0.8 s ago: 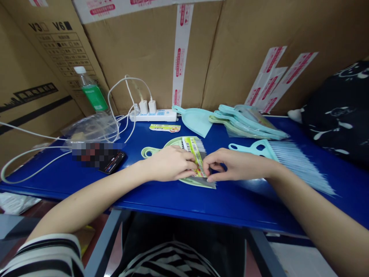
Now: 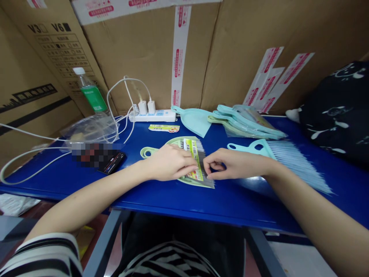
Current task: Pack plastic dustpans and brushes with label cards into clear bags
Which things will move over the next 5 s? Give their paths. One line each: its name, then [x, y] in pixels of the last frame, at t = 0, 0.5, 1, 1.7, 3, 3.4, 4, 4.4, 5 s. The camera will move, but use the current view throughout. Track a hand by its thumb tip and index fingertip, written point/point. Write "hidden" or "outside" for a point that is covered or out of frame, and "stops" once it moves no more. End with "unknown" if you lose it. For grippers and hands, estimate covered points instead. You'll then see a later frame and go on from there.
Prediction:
green dustpan and brush set: [184, 161] [184, 161] [184, 161] [184, 161] [183, 161] [183, 161] [184, 162] [187, 163] [195, 163]
left hand: [198, 169]/[192, 168] [194, 176]/[198, 170] [193, 175]/[199, 162] [194, 171]/[191, 151] [158, 154]/[164, 149] [155, 159]/[169, 144] [158, 157]/[166, 140] [156, 158]/[157, 150] [161, 150]/[157, 147]
right hand: [207, 178]/[213, 179] [207, 174]/[216, 175] [200, 155]/[205, 162] [197, 167]/[189, 151] [203, 155]/[208, 158] [204, 154]/[213, 155] [206, 151]/[210, 155] stops

